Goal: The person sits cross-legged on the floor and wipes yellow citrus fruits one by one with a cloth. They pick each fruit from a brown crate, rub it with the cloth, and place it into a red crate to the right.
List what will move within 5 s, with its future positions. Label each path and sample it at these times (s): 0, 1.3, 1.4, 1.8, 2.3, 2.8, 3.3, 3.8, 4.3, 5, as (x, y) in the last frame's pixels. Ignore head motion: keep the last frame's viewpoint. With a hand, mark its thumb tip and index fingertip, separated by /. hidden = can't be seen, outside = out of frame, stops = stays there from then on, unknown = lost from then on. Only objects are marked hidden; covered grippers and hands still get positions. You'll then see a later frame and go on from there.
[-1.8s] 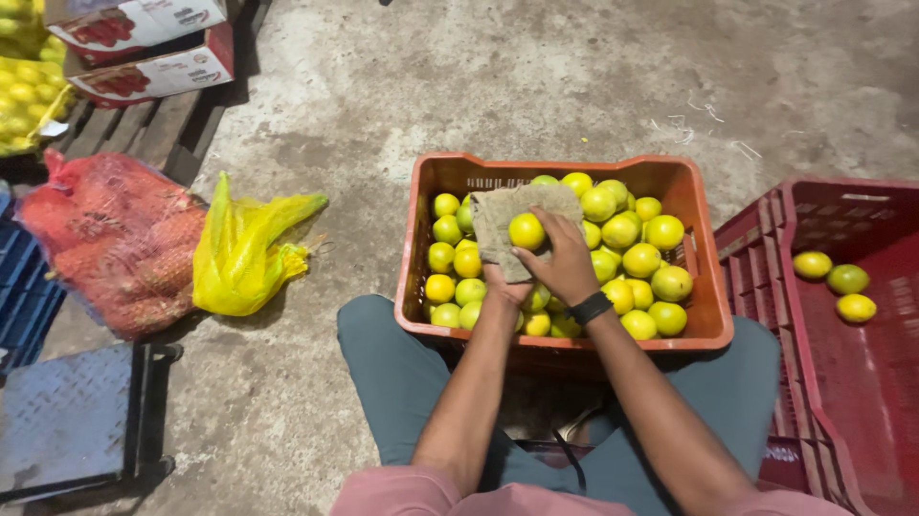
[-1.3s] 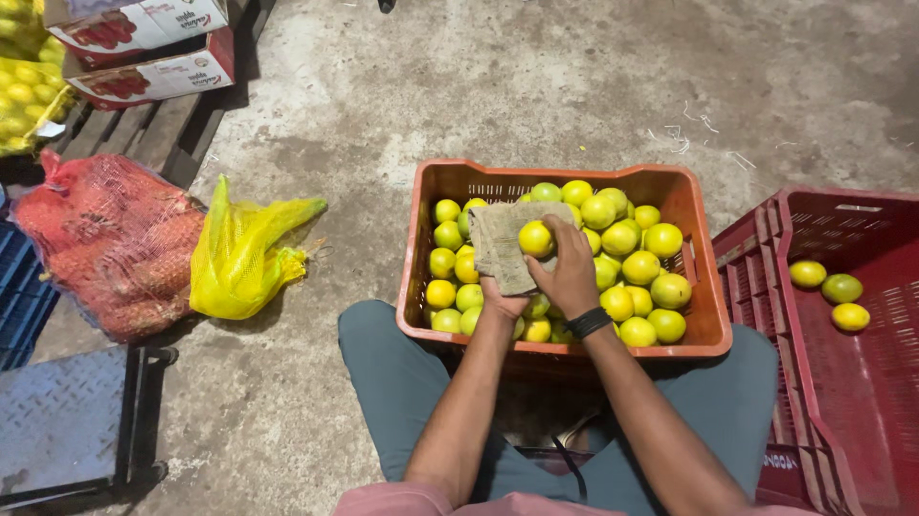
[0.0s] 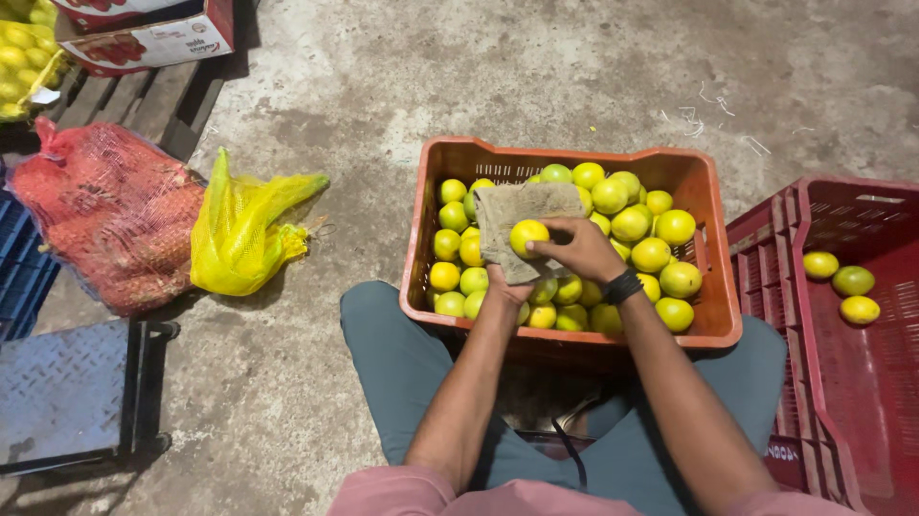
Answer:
yellow citrus fruit: (528, 238) (524, 226) (526, 215) (523, 232) (527, 241) (525, 236) (519, 230) (528, 234) (523, 230) (531, 236)
right hand: (530, 248)/(528, 225) (530, 218)/(545, 206) (526, 226)/(537, 202) (522, 234)/(527, 216) (526, 225)/(532, 216) (520, 253)/(534, 216) (523, 240)/(529, 194) (524, 244)/(530, 205) (521, 243)/(518, 203) (530, 253)/(528, 213)

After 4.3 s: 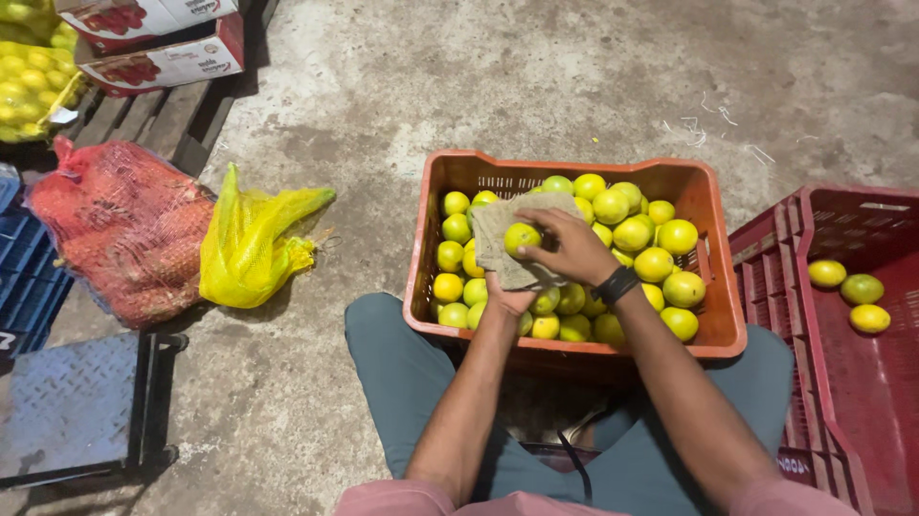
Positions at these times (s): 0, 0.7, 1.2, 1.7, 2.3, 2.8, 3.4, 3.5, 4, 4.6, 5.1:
yellow citrus fruit: (523, 241) (531, 246) (523, 245) (529, 244) (527, 247) (526, 254) (526, 244) (528, 242) (537, 231) outside (847, 298)
left hand: (492, 238)/(523, 222) (493, 235)/(521, 221) (492, 237)/(522, 225) (497, 234)/(527, 223) (494, 238)/(526, 224) (498, 237)/(529, 226) (491, 238)/(524, 225) (493, 239)/(527, 227) (496, 237)/(523, 228) (473, 236)/(509, 214) (467, 240)/(502, 217)
right hand: (521, 253)/(518, 214) (530, 263)/(528, 223) (523, 251)/(520, 221) (519, 263)/(523, 209) (527, 261)/(522, 219) (516, 268)/(527, 225) (519, 261)/(518, 218) (527, 259)/(519, 219) (525, 244)/(528, 211) (877, 244)/(909, 239) (856, 255)/(864, 241)

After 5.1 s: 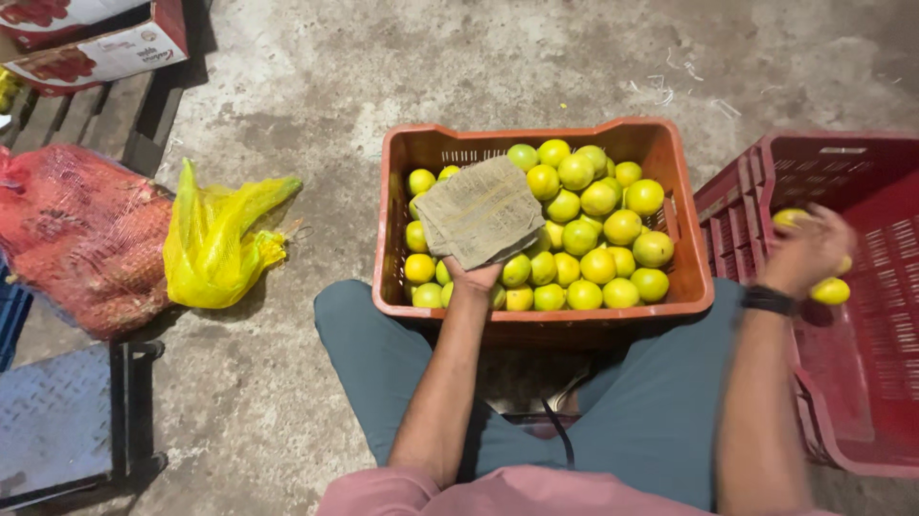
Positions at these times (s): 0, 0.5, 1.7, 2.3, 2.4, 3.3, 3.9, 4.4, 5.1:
yellow-green citrus fruit: (576, 171) (574, 177) (493, 216) (482, 227) (478, 229) (493, 210) (495, 203) (493, 208) (487, 217)
left hand: (438, 223)/(472, 198) (452, 215)/(486, 194) (458, 214)/(483, 192) (455, 214)/(485, 197) (455, 217)/(489, 203) (462, 215)/(491, 197) (462, 213)/(490, 194) (459, 213)/(485, 194) (462, 216)/(487, 204)
right hand: (817, 212)/(824, 197) (566, 195)/(566, 165) (490, 239)/(496, 198) (481, 244)/(486, 209) (479, 238)/(486, 209) (492, 233)/(498, 189) (494, 226)/(507, 184) (497, 232)/(492, 186) (491, 242)/(481, 199)

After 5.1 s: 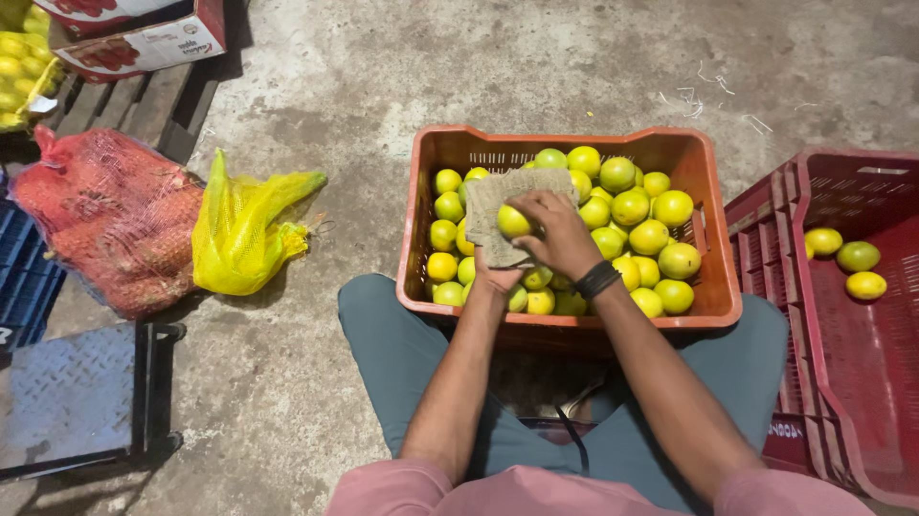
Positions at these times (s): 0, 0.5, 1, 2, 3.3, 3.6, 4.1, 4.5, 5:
yellow-green citrus fruit: (515, 219) (513, 224) (520, 194) (517, 218) (527, 207) (518, 214) (526, 194) (527, 218) (521, 225)
right hand: (515, 244)/(508, 201) (510, 241)/(509, 198) (508, 217)/(524, 178) (525, 237)/(520, 196) (525, 221)/(532, 186) (515, 225)/(528, 193) (531, 221)/(521, 177) (531, 241)/(524, 195) (526, 239)/(519, 201)

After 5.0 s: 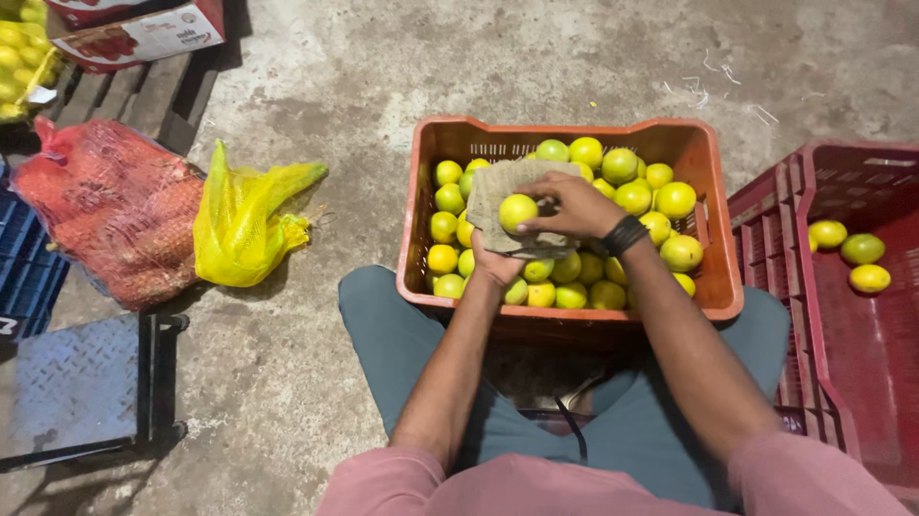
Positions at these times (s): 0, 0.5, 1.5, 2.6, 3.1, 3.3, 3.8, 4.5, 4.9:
yellow-green citrus fruit: (518, 214) (526, 196) (524, 188) (521, 207) (537, 192) (512, 223) (531, 207) (517, 216) (516, 188)
right hand: (523, 227)/(516, 189) (517, 215)/(520, 172) (519, 217)/(528, 147) (514, 224)/(514, 186) (523, 214)/(536, 173) (512, 247)/(520, 189) (522, 220)/(536, 185) (517, 224)/(519, 190) (513, 213)/(505, 177)

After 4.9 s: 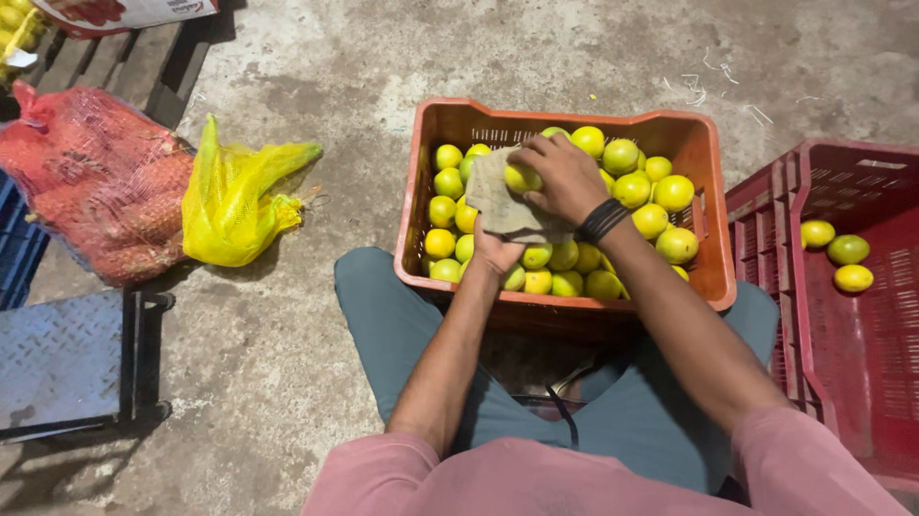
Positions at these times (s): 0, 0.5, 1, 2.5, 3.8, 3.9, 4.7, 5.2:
yellow-green citrus fruit: (523, 175) (524, 176) (518, 194) (523, 205) (523, 215) (526, 209) (716, 264) (834, 298)
left hand: (492, 197)/(515, 183) (492, 193)/(519, 180) (486, 191)/(512, 176) (489, 195)/(517, 182) (488, 196)/(515, 184) (488, 196)/(515, 182) (469, 197)/(500, 177) (472, 198)/(501, 181)
right hand: (518, 201)/(511, 164) (523, 204)/(524, 157) (512, 216)/(514, 176) (521, 228)/(512, 185) (510, 234)/(515, 189) (514, 229)/(522, 185) unknown

